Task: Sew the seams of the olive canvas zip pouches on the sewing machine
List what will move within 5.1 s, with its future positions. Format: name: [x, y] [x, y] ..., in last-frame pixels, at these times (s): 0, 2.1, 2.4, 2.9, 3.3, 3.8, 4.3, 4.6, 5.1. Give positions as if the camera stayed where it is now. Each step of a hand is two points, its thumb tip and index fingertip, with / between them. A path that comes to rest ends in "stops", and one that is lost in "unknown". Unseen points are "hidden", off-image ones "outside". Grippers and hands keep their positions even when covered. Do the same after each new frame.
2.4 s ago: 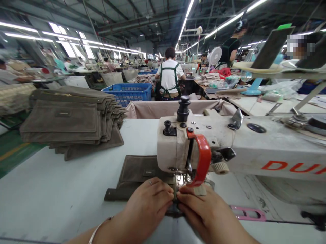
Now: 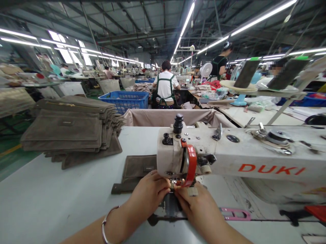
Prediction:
olive canvas zip pouch: [66, 122] [122, 193] [134, 207] outside outside outside [143, 192] [137, 196] [137, 194]
left hand: [168, 189]/[171, 190] [116, 216]/[121, 198] [143, 227]/[149, 204] outside outside outside [167, 169]/[166, 168] [164, 194]/[173, 190] [163, 195]/[175, 189]
right hand: [180, 192]/[173, 190] [164, 225]/[160, 222] [164, 235]/[158, 227] outside outside outside [166, 203]/[159, 199] [174, 216]/[166, 206] [172, 218]/[165, 206]

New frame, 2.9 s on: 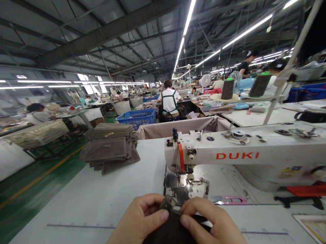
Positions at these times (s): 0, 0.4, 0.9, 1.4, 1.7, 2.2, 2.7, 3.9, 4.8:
olive canvas zip pouch: [171, 225] [174, 230] [163, 229] [160, 189] [155, 191] [155, 189] [155, 187] [157, 187] [158, 190]
left hand: [171, 215]/[173, 210] [173, 222]/[171, 213] [168, 217]/[166, 212] [176, 169]/[175, 169] [175, 188]/[182, 185] [175, 189]/[184, 184] [175, 186]/[182, 184] [173, 197]/[182, 192] [177, 208]/[185, 207]
right hand: [185, 217]/[186, 224] [193, 225]/[191, 232] [186, 238]/[175, 237] [177, 195]/[172, 192] [184, 202]/[177, 195] [182, 202]/[176, 195] [181, 199]/[177, 194] [189, 207]/[184, 207] unknown

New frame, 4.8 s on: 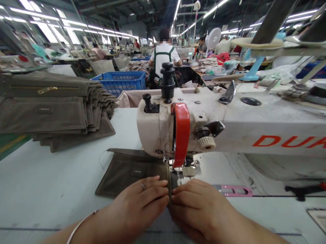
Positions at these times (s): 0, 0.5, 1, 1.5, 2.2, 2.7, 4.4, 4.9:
olive canvas zip pouch: [135, 175] [134, 175] [134, 173] [136, 165] [137, 146] [138, 144] [133, 150] [147, 207]
left hand: [159, 203]/[171, 202] [162, 205]/[171, 207] [162, 207]/[171, 207] [162, 200]/[169, 199] [164, 167]/[168, 170] [163, 159]/[168, 161] [145, 169]/[164, 163] [158, 179]/[168, 171]

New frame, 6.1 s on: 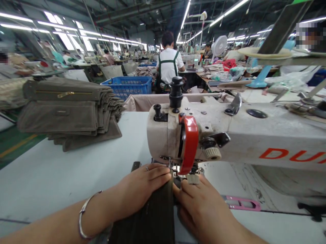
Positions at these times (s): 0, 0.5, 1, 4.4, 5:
olive canvas zip pouch: [150, 210] [146, 201] [155, 202] [148, 200] [149, 211]
pink thread snips: [239, 203] [239, 203] [239, 203] outside [233, 242]
left hand: [155, 183]/[173, 178] [141, 181]/[133, 169] [132, 184]/[152, 213] [155, 243]/[174, 236] outside
right hand: [182, 203]/[173, 195] [181, 201]/[169, 186] [174, 197]/[169, 198] outside outside

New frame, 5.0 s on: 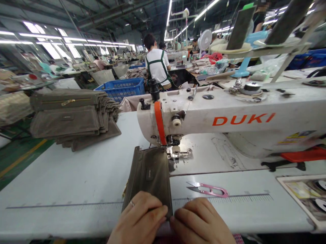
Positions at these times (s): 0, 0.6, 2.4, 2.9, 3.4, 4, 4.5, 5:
olive canvas zip pouch: [149, 180] [149, 183] [148, 155] [146, 142] [145, 138] [142, 174] [140, 175] [139, 161]
left hand: [159, 212]/[169, 211] [164, 218]/[173, 219] [163, 176]/[166, 179] [163, 160]/[167, 162] [162, 152]/[164, 153] [166, 181]/[167, 170] [169, 194]/[172, 183] [164, 175]/[169, 169]
right hand: [179, 222]/[173, 221] [181, 224]/[176, 222] [173, 183]/[165, 179] [176, 170]/[165, 163] [175, 164]/[167, 159] [178, 168]/[167, 167] [182, 174]/[168, 172] [179, 169]/[166, 164]

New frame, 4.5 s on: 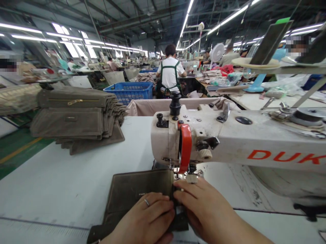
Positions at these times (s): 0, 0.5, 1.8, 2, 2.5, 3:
olive canvas zip pouch: [140, 198] [141, 178] [142, 167] [143, 166] [144, 159] [143, 158]
left hand: [174, 233]/[178, 216] [170, 202]/[176, 194] [170, 186]/[174, 189] [171, 183]/[174, 186] [170, 175]/[173, 178] [169, 173]/[173, 176]
right hand: [191, 204]/[174, 199] [188, 195]/[171, 186] [183, 191]/[175, 189] [181, 188]/[174, 189] [182, 181]/[174, 182] [183, 180]/[175, 181]

